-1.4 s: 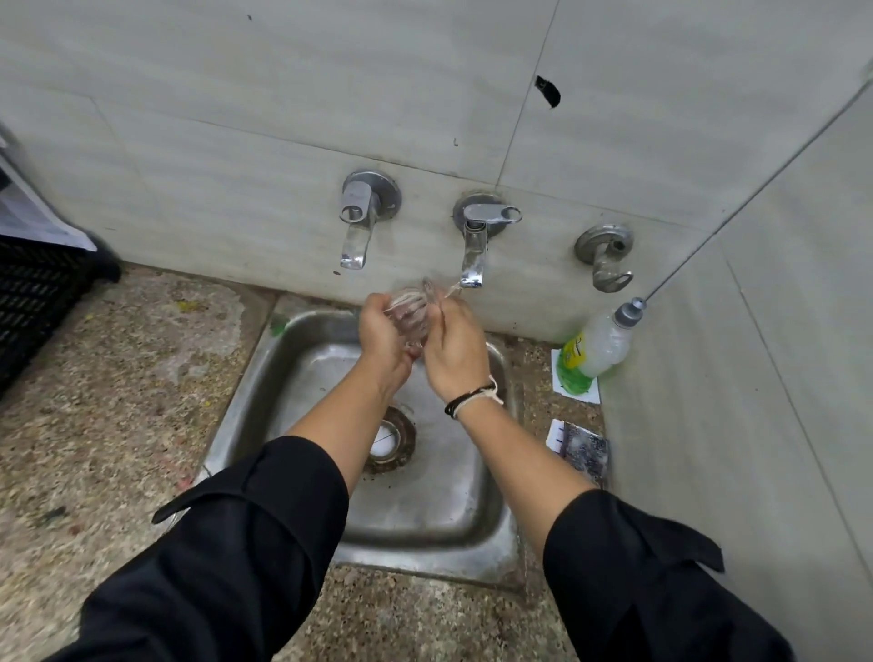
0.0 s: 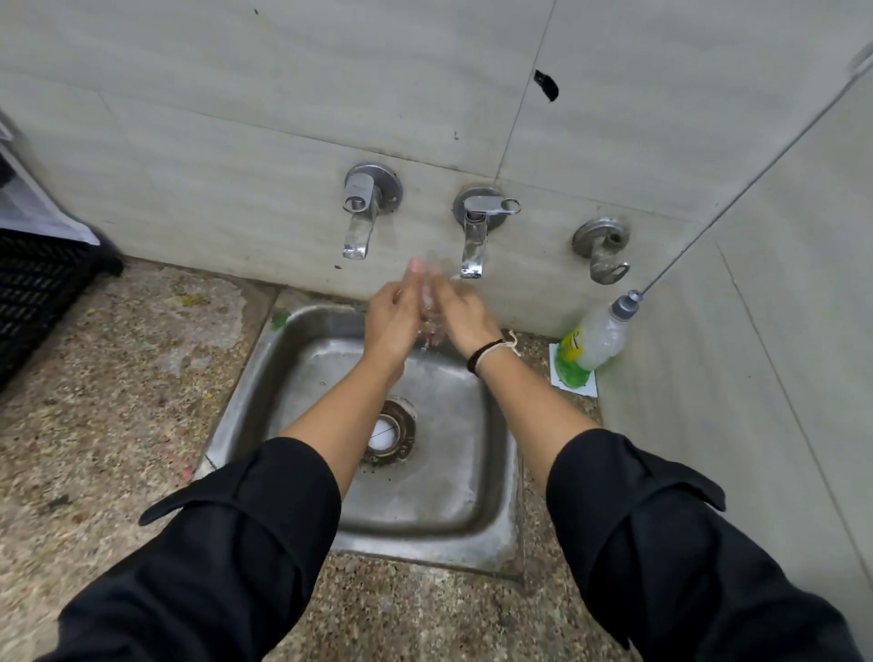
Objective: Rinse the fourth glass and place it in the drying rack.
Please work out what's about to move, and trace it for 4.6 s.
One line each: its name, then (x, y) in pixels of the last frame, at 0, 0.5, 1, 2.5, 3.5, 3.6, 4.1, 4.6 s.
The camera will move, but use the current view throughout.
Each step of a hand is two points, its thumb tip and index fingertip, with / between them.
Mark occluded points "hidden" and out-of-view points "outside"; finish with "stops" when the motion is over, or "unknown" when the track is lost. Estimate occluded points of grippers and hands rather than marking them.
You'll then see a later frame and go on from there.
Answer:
clear glass mug: (430, 308) (453, 291) (462, 306) (447, 313) (448, 325) (449, 324) (448, 317) (446, 301)
left hand: (414, 256)/(428, 304) (428, 281)/(450, 294) (435, 281)/(444, 304) (424, 287)/(420, 312) (438, 293)/(444, 318) (440, 296)/(445, 317) (426, 304)/(440, 313) (449, 282)/(463, 300)
right hand: (430, 265)/(423, 307) (426, 282)/(446, 302) (456, 282)/(468, 308) (458, 288)/(439, 320) (472, 307)/(455, 327) (471, 308)/(466, 326) (471, 299)/(443, 322) (455, 288)/(448, 308)

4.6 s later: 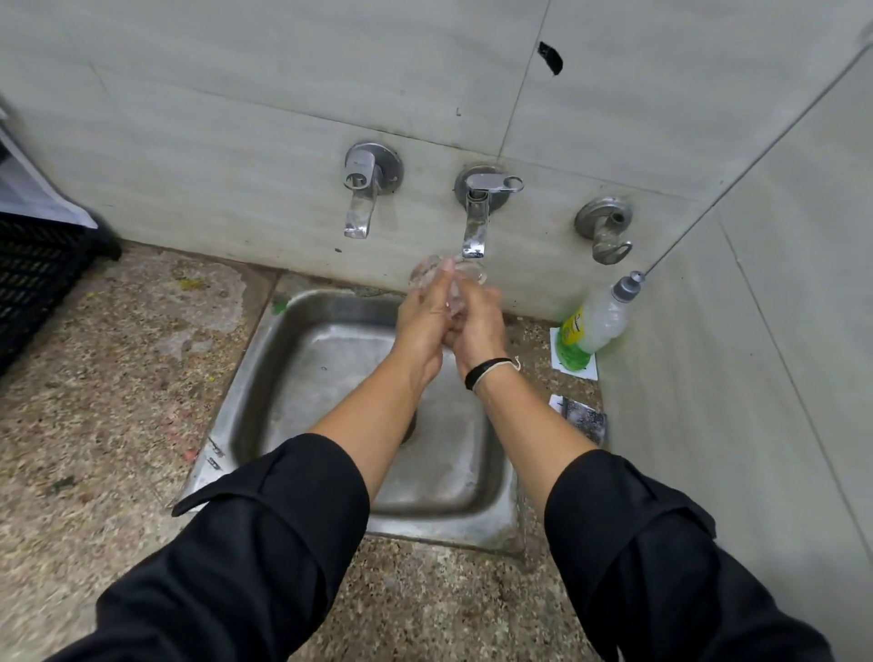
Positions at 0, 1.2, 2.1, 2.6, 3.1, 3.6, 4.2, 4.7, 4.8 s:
clear glass mug: (447, 283) (422, 297) (433, 291) (445, 297) (447, 298) (439, 314) (477, 185) (251, 241) (154, 233)
left hand: (451, 263)/(464, 282) (424, 274)/(436, 286) (435, 275)/(436, 281) (455, 282)/(453, 284) (420, 272)/(457, 292) (437, 257)/(443, 275) (322, 171)/(318, 154) outside outside
right hand: (457, 269)/(449, 291) (434, 274)/(438, 287) (465, 303)/(461, 283) (493, 213)/(532, 159) (472, 257)/(491, 314) (438, 263)/(446, 288) (510, 136)/(533, 128) (269, 179)/(355, 146) (144, 175)/(251, 149)

